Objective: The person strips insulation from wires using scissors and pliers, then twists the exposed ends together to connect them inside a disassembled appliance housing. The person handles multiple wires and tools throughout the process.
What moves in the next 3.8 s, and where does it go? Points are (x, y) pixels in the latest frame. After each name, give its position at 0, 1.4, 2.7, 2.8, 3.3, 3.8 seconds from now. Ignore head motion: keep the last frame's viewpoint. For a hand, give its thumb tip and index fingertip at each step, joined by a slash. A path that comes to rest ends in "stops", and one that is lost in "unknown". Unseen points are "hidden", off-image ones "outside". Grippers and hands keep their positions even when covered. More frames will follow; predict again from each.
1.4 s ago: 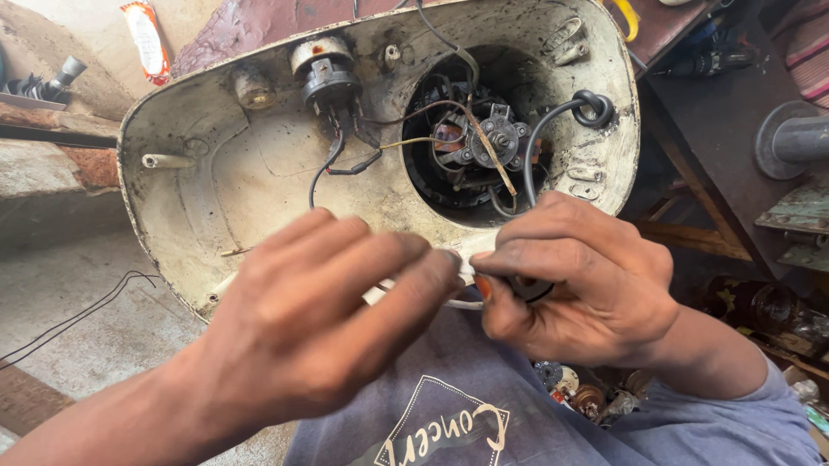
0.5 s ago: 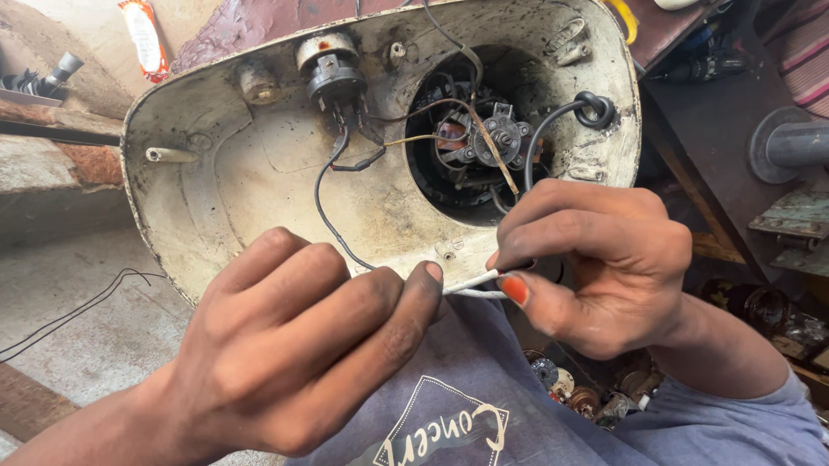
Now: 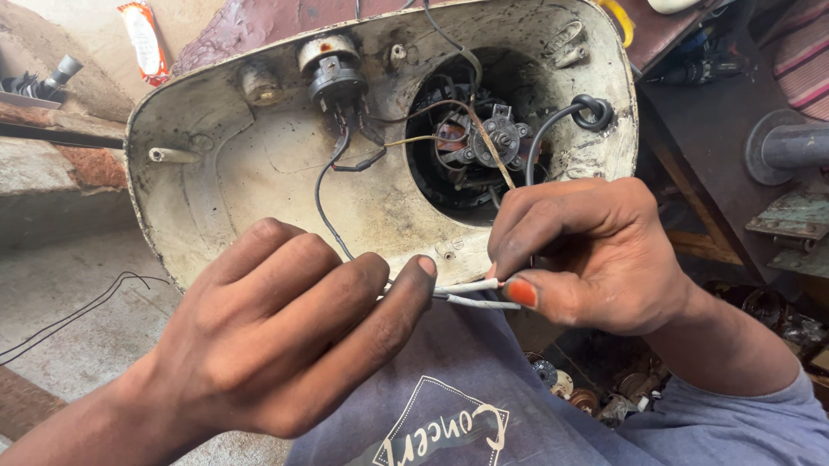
red and black wire with white sleeve and brass terminal: (464, 287) (464, 283) (419, 274) (430, 272) stops
left hand: (388, 314)/(421, 261) (401, 317)/(428, 265) (372, 291)/(363, 260) (369, 305)/(375, 272) (376, 327)/(397, 278) (373, 298)/(388, 265)
right hand: (519, 288)/(512, 278) (504, 281)/(494, 259) (483, 273)/(490, 243) (495, 279)/(492, 243) (497, 260)/(496, 234) (480, 278)/(492, 231)

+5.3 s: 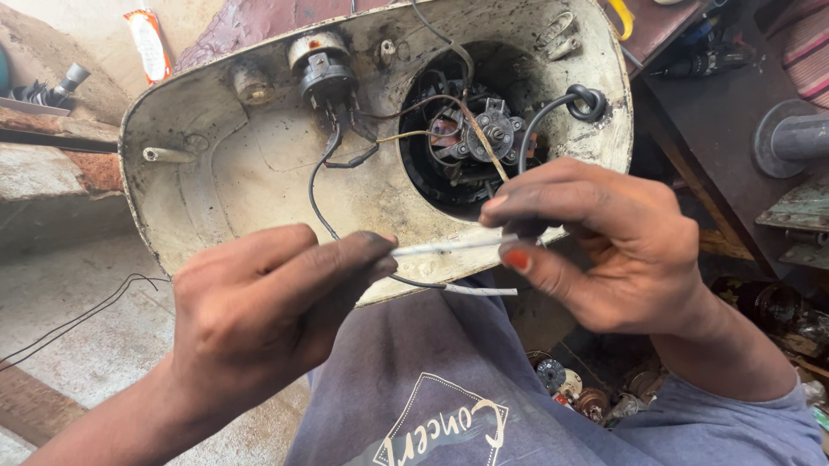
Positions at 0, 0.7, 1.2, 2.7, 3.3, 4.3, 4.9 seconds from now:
red and black wire with white sleeve and brass terminal: (443, 247) (410, 229) (429, 241) hidden hidden (382, 129) (382, 129)
black switch wire with short white sleeve: (479, 291) (479, 291) (479, 291) (479, 291) (479, 291) (479, 291) (448, 183)
white cable tie: hidden hidden hidden hidden hidden (577, 196) (514, 234)
left hand: (376, 266)/(376, 242) (271, 179)/(285, 155) (345, 143)/(366, 91) unknown
right hand: (500, 263)/(505, 207) (459, 256)/(452, 230) outside/(404, 9) (209, 81)/(175, 50) (282, 99)/(253, 69) (651, 154)/(659, 91) (494, 199)/(478, 168)

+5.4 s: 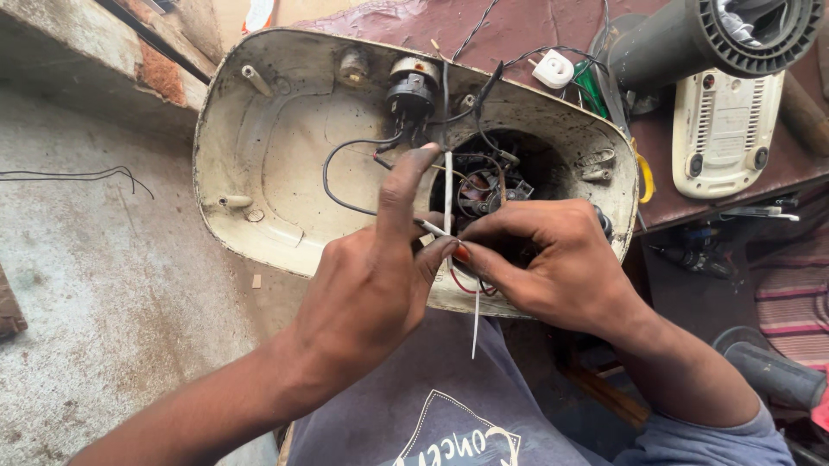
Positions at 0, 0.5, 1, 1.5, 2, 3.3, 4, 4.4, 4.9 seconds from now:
red and black wire with white sleeve and brass terminal: (448, 192) (460, 191) (482, 209) (442, 197) (420, 226) (412, 216) (415, 215) (424, 221) (431, 243)
black switch wire with short white sleeve: (437, 232) (450, 232) (470, 249) (465, 242) (474, 288) stops
white cable tie: (475, 315) (487, 322) (502, 231) (494, 247) (450, 313) (487, 249) (483, 255) (490, 267) (493, 255)
left hand: (440, 244)/(412, 148) (454, 244)/(400, 178) (468, 263)/(422, 177) (462, 256)/(431, 199) (445, 293)/(462, 252) (463, 274)/(472, 238) (460, 276)/(467, 243) (457, 279)/(468, 246) (456, 265)/(460, 244)
right hand: (465, 256)/(466, 239) (484, 262)/(477, 238) (529, 227)/(538, 203) (501, 259)/(504, 239) (487, 274)/(489, 250) (492, 265)/(496, 238) (498, 274)/(493, 246) (495, 285)/(484, 256) (521, 254)/(525, 231)

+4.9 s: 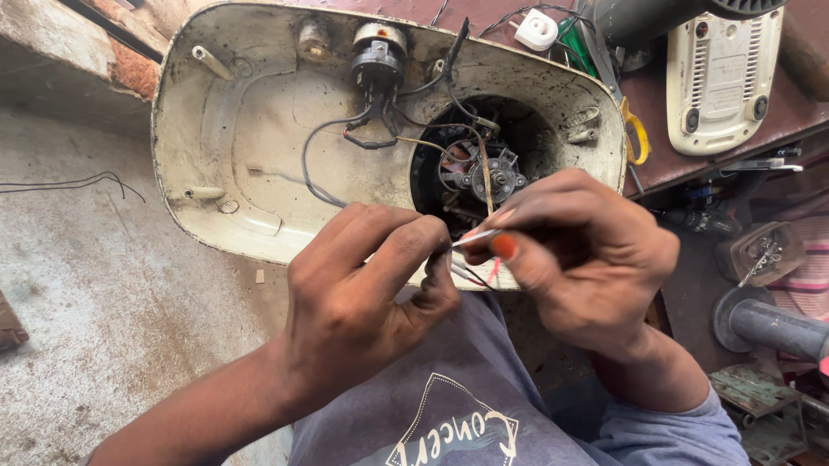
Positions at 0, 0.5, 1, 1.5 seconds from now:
red and black wire with white sleeve and brass terminal: (402, 233) (424, 244) (249, 191) (240, 196)
black switch wire with short white sleeve: (460, 272) (436, 250) (324, 141) (311, 147)
white cable tie: (474, 238) (481, 225) (444, 245) (430, 301)
left hand: (438, 252)/(437, 230) (427, 261)/(422, 233) (428, 265)/(431, 243) (414, 271)/(407, 249)
right hand: (503, 234)/(506, 210) (472, 267)/(465, 249) (457, 272)/(457, 245) (432, 284)/(439, 271)

